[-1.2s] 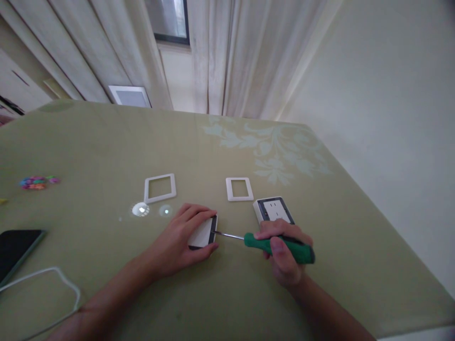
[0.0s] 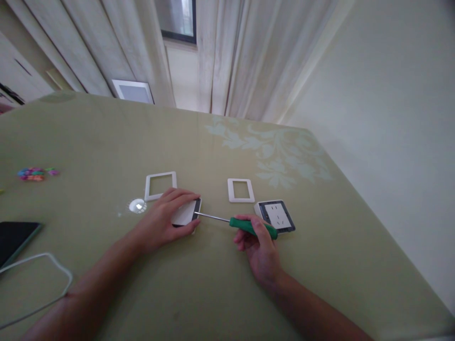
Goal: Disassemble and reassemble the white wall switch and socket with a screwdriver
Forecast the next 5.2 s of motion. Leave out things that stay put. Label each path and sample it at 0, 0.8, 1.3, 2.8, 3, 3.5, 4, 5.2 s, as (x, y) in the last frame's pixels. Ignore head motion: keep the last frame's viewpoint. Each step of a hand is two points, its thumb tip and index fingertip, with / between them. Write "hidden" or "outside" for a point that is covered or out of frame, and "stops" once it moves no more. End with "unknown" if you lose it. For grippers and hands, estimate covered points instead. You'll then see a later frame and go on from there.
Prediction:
green-handled screwdriver: (237, 224) (274, 287) (275, 292) (270, 271) (272, 278) (257, 279) (272, 274) (265, 251)
wall switch body with dark interior: (186, 215) (217, 266) (221, 271) (214, 259) (215, 258) (215, 258) (215, 258) (217, 250)
white rocker cover: (189, 212) (220, 265) (222, 270) (216, 258) (216, 256) (216, 257) (217, 256) (221, 251)
left hand: (197, 218)/(200, 198) (224, 289)/(241, 257) (226, 292)/(243, 263) (223, 274)/(236, 247) (223, 272)/(235, 246) (224, 272)/(235, 246) (227, 271)/(236, 246) (234, 260)/(230, 233)
right hand: (253, 217)/(235, 220) (263, 304)/(284, 284) (266, 298)/(291, 297) (267, 281)/(277, 274) (270, 293)/(276, 285) (272, 277)/(280, 280) (270, 288)/(275, 276) (258, 255)/(277, 251)

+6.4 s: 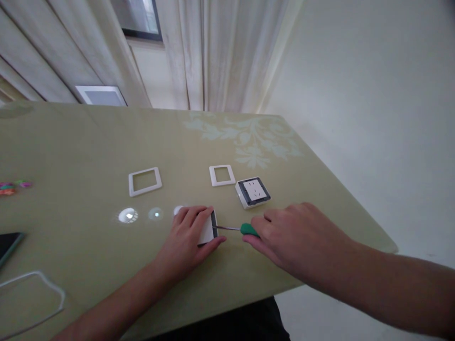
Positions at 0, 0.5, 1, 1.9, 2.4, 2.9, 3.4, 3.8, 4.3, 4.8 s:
green-handled screwdriver: (249, 229) (252, 224) (250, 229) (252, 223) (245, 210) (251, 219) (249, 226) (251, 225) stops
white rocker cover: (208, 228) (207, 228) (207, 228) (207, 226) (207, 226) (207, 224) (207, 225) (176, 220) (171, 230) (178, 212)
left hand: (222, 235)/(215, 210) (221, 237)/(213, 210) (220, 235)/(214, 210) (224, 235)/(213, 212) (225, 236)/(213, 212) (224, 232)/(213, 211) (224, 235)/(213, 210) (135, 210)/(193, 211) (122, 233)/(192, 224) (176, 206)/(194, 203)
right hand: (251, 234)/(265, 236) (252, 231)/(258, 235) (250, 234)/(254, 239) (248, 229)/(266, 229) (241, 218)/(264, 217) (250, 225)/(256, 230) (247, 229)/(253, 236) (251, 227)/(254, 233) (254, 229)/(255, 229) (254, 228)/(254, 227)

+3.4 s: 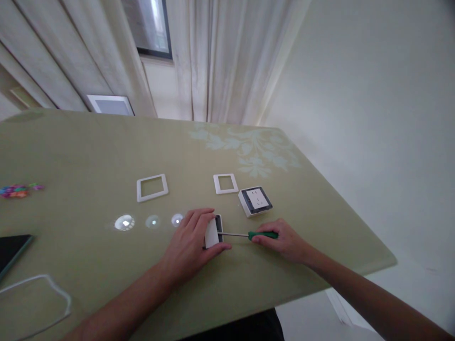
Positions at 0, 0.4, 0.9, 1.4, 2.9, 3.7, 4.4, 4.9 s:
green-handled screwdriver: (251, 235) (253, 234) (255, 235) (255, 235) (255, 235) (249, 230) (246, 227) (247, 224)
white rocker cover: (212, 232) (184, 224) (179, 231) (185, 216) hidden (159, 217) stops
white rocker cover: hidden (197, 234) (197, 234) (197, 234) (197, 234) (203, 241) (202, 241) (170, 229)
left hand: (228, 242)/(217, 218) (150, 214)/(200, 217) (140, 235)/(201, 229) (186, 211)/(202, 210) (170, 210)/(169, 205) (220, 238)/(221, 214) (218, 237)/(221, 218) (166, 203)/(167, 199)
right hand: (249, 237)/(255, 245) (254, 236)/(256, 242) (256, 238)/(257, 238) (256, 237)/(256, 236) (257, 239)/(257, 236) (248, 238)/(251, 235) (244, 231)/(251, 237) (248, 226)/(247, 229)

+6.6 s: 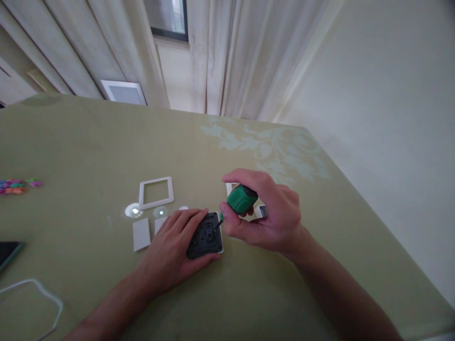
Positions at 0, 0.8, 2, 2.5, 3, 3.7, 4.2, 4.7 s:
green-handled screwdriver: (233, 207) (230, 213) (243, 223) (241, 228) (235, 249) (233, 242) (239, 242) (226, 241)
wall switch body with dark interior: (205, 237) (204, 237) (208, 246) (208, 245) (208, 246) (209, 246) (209, 252) (209, 256)
left hand: (215, 251)/(209, 215) (214, 251)/(210, 215) (216, 262)/(218, 224) (216, 264)/(218, 224) (215, 262)/(220, 227) (216, 262)/(220, 226) (211, 248)/(222, 230) (216, 234)/(209, 241)
right hand: (225, 204)/(223, 182) (222, 207)/(223, 194) (225, 225)/(238, 217) (229, 213)/(236, 206) (225, 260)/(215, 238) (233, 243)/(207, 219) (239, 249)/(189, 243) (213, 253)/(190, 229)

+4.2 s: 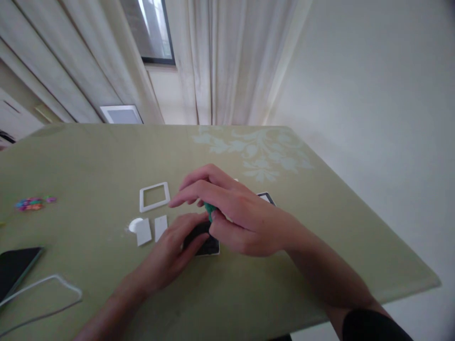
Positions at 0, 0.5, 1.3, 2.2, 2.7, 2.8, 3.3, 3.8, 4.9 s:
green-handled screwdriver: (210, 210) (203, 213) (205, 212) (197, 204) (197, 204) (196, 205) (196, 206) (201, 207) (203, 207)
left hand: (204, 235)/(212, 219) (207, 223)/(201, 230) (210, 227)/(207, 235) (214, 254)/(212, 224) (217, 256)/(214, 221) (217, 255)/(214, 222) (218, 256)/(216, 220) (218, 260)/(216, 222) (213, 259)/(214, 218)
right hand: (212, 216)/(172, 211) (193, 221)/(174, 205) (189, 223)/(179, 200) (180, 219)/(181, 191) (184, 215)/(178, 190) (183, 217)/(178, 190) (185, 216)/(177, 190) (201, 214)/(183, 195) (203, 212)/(189, 196)

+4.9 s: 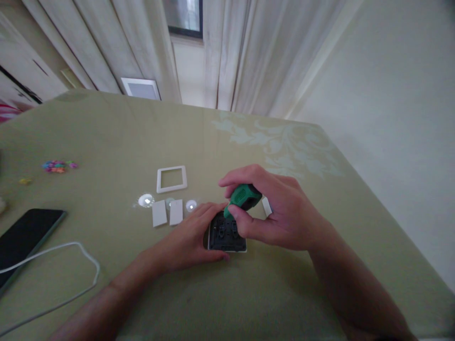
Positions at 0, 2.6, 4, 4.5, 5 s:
green-handled screwdriver: (236, 204) (235, 223) (225, 218) (225, 211) (226, 211)
wall switch body with dark interior: (227, 233) hidden (231, 242) stops
right hand: (234, 209)/(223, 189) (222, 238)/(213, 215) (211, 227)/(191, 189) (213, 226)/(196, 180) (207, 228)/(198, 183)

